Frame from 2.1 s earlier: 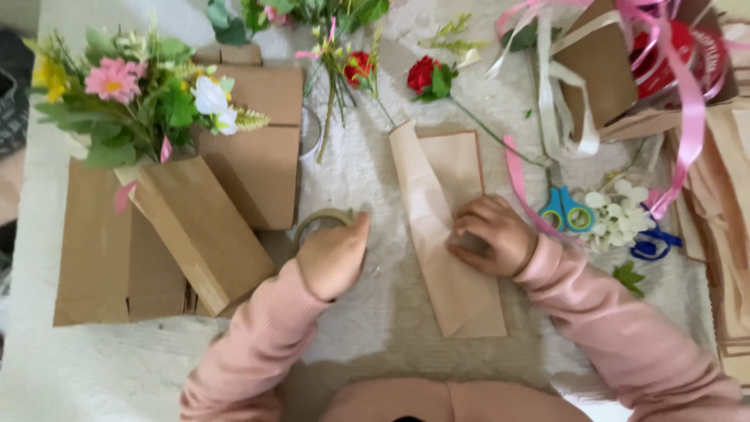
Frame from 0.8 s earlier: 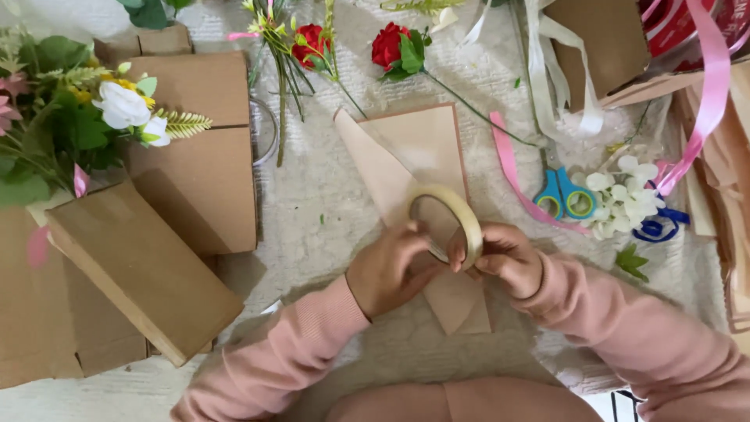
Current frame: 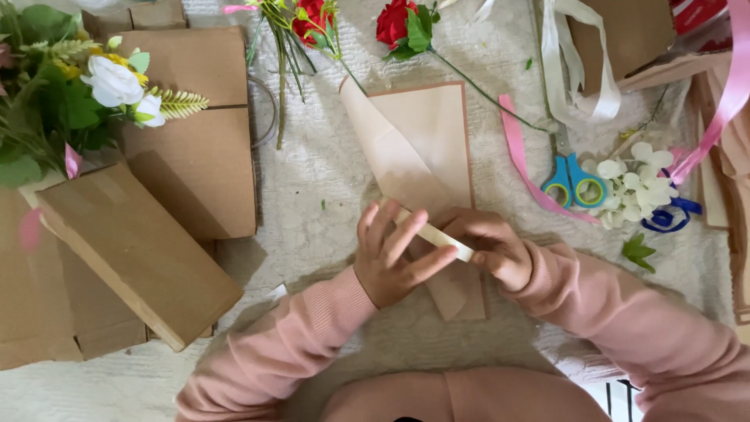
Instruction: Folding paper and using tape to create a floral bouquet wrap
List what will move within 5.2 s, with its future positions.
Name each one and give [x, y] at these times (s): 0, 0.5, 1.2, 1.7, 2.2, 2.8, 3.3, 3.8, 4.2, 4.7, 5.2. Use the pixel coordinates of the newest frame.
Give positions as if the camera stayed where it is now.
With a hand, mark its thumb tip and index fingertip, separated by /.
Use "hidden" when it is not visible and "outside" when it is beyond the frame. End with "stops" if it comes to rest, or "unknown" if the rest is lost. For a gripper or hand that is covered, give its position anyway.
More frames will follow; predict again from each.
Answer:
roll of clear tape: [431, 236] [426, 229] [430, 236] [430, 239] [431, 232] [435, 239] [432, 232] [433, 224] [431, 220] [434, 215] [435, 214]
left hand: [452, 245]/[458, 251] [456, 254]/[407, 206] [452, 253]/[457, 242] [445, 252]/[444, 235] [451, 251]/[419, 199] [454, 249]/[453, 225] [449, 247]/[436, 211] [451, 249]/[444, 211] [452, 241]/[435, 197] stops
right hand: [472, 259]/[439, 250] [460, 263]/[437, 260] [462, 262]/[444, 260] [453, 268]/[443, 261] [457, 267]/[443, 263] [456, 262]/[445, 257] [453, 264]/[437, 260] [457, 253]/[442, 252] [456, 244]/[443, 251] [464, 233]/[454, 244] [469, 241]/[454, 245]

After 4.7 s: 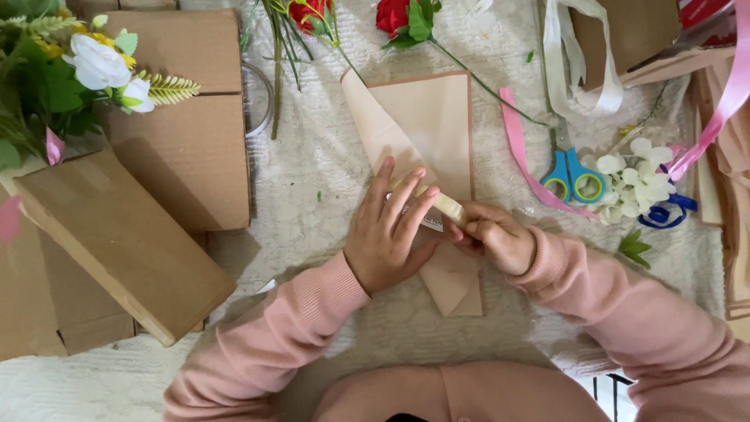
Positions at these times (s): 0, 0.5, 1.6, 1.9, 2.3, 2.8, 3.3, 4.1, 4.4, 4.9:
roll of clear tape: [434, 209] [435, 208] [436, 211] [436, 211] [435, 213] [436, 213] [425, 231] [422, 224] [421, 229] [438, 264]
left hand: [446, 229]/[438, 187] [441, 228]/[434, 185] [440, 229]/[441, 191] [442, 231]/[442, 194] [453, 236]/[440, 188] [450, 241]/[443, 193] [451, 253]/[431, 182] [455, 261]/[441, 179] [460, 266]/[447, 200] [461, 315]/[468, 236]
right hand: [463, 228]/[453, 238] [468, 235]/[453, 239] [467, 235]/[456, 245] [470, 232]/[456, 244] [468, 238]/[456, 247] [464, 238]/[455, 248] [457, 254]/[449, 213] [457, 230]/[456, 215] [465, 251]/[457, 235] [493, 244]/[489, 229]

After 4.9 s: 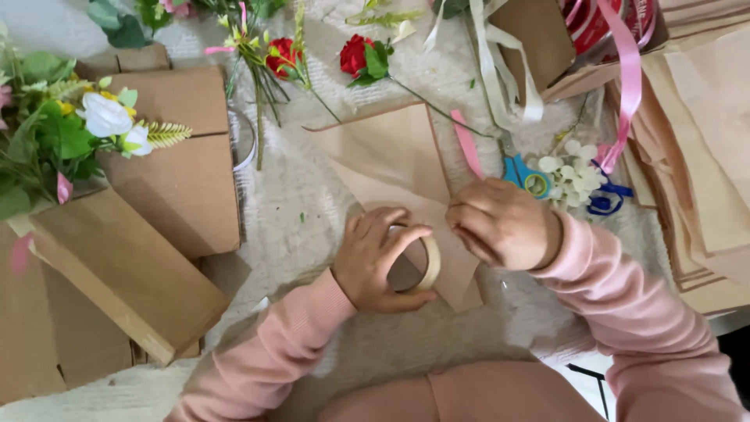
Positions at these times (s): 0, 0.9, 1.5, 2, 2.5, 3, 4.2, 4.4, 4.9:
roll of clear tape: [410, 258] [411, 264] [397, 258] [388, 253] [385, 253] [381, 250] [384, 251] [382, 249] [380, 256]
blue-handled scissors: [516, 168] [515, 171] [509, 174] [511, 206] [516, 212] [518, 274] [504, 240] [520, 227] [497, 171]
left hand: [436, 302]/[432, 229] [429, 293]/[442, 237] [408, 281]/[419, 236] [400, 276]/[411, 224] [397, 277]/[408, 225] [397, 272]/[401, 220] [405, 276]/[401, 217] [402, 275]/[394, 211] [400, 278]/[397, 225]
right hand: [453, 233]/[450, 222] [503, 173]/[500, 159] [509, 195]/[513, 166] [527, 232]/[518, 210] [530, 256]/[530, 216] [547, 305]/[529, 277] [524, 270]/[510, 238] [539, 247]/[523, 231] [513, 197]/[500, 169]

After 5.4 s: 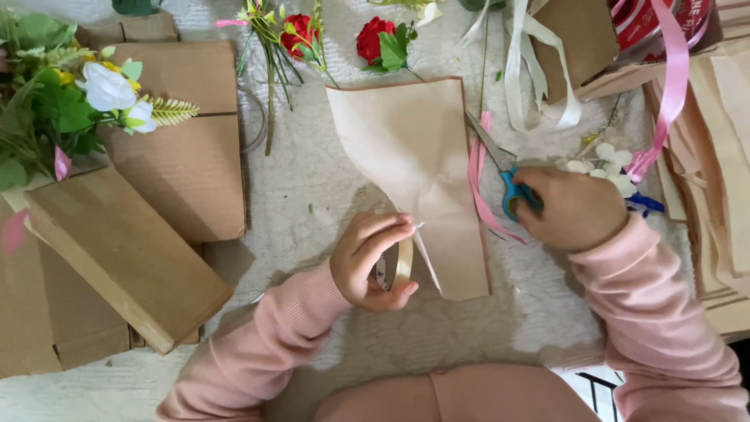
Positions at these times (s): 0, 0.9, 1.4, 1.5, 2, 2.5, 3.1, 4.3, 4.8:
roll of clear tape: [394, 260] [326, 231] [294, 231] stops
beige wrapping paper sheet: [422, 181] [422, 181] [410, 198] [412, 198] [412, 208] [434, 212] [418, 210] [417, 193] [420, 198]
blue-handled scissors: [506, 176] [487, 146] [503, 170] stops
small piece of clear tape: [417, 225] [311, 154] hidden hidden hidden hidden [438, 208] [452, 216] [463, 184]
left hand: [412, 284]/[409, 228] [334, 207]/[297, 153] [318, 197]/[310, 162] [345, 220]/[334, 181] [372, 230]/[359, 169] [414, 285]/[386, 219] [440, 296]/[444, 245] [437, 285]/[455, 244] [434, 286]/[441, 234]
right hand: [520, 201]/[517, 185] [512, 163]/[495, 156] [440, 242]/[431, 212] [438, 241]/[430, 211] [438, 247]/[432, 219] [435, 266]/[423, 228] [458, 230]/[454, 214] [454, 212]/[452, 207] [468, 198]/[470, 173]

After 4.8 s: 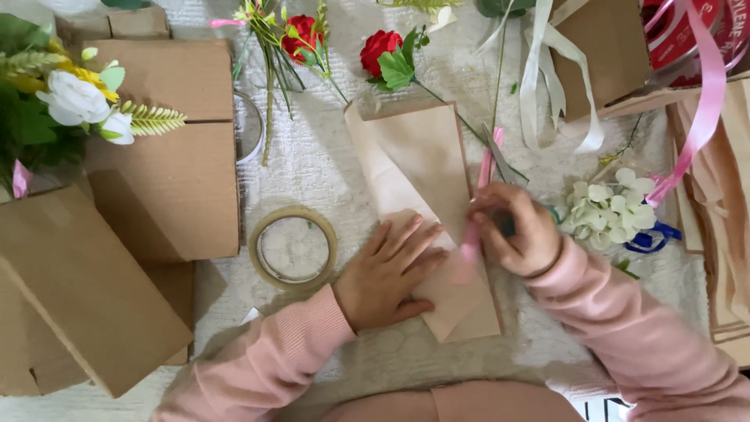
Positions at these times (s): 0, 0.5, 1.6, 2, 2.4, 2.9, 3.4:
beige wrapping paper sheet: [427, 220] [422, 217] [422, 210] [421, 208] [416, 208] stops
small piece of clear tape: [472, 204] [468, 216] [469, 221] [453, 233] [460, 228] [446, 227] [444, 232]
right hand: [476, 218]/[480, 193] [473, 234]/[468, 214] [469, 221]/[470, 213] [451, 233]/[450, 228] [462, 231]/[460, 222] [451, 225]/[448, 217] [450, 225]/[446, 228]

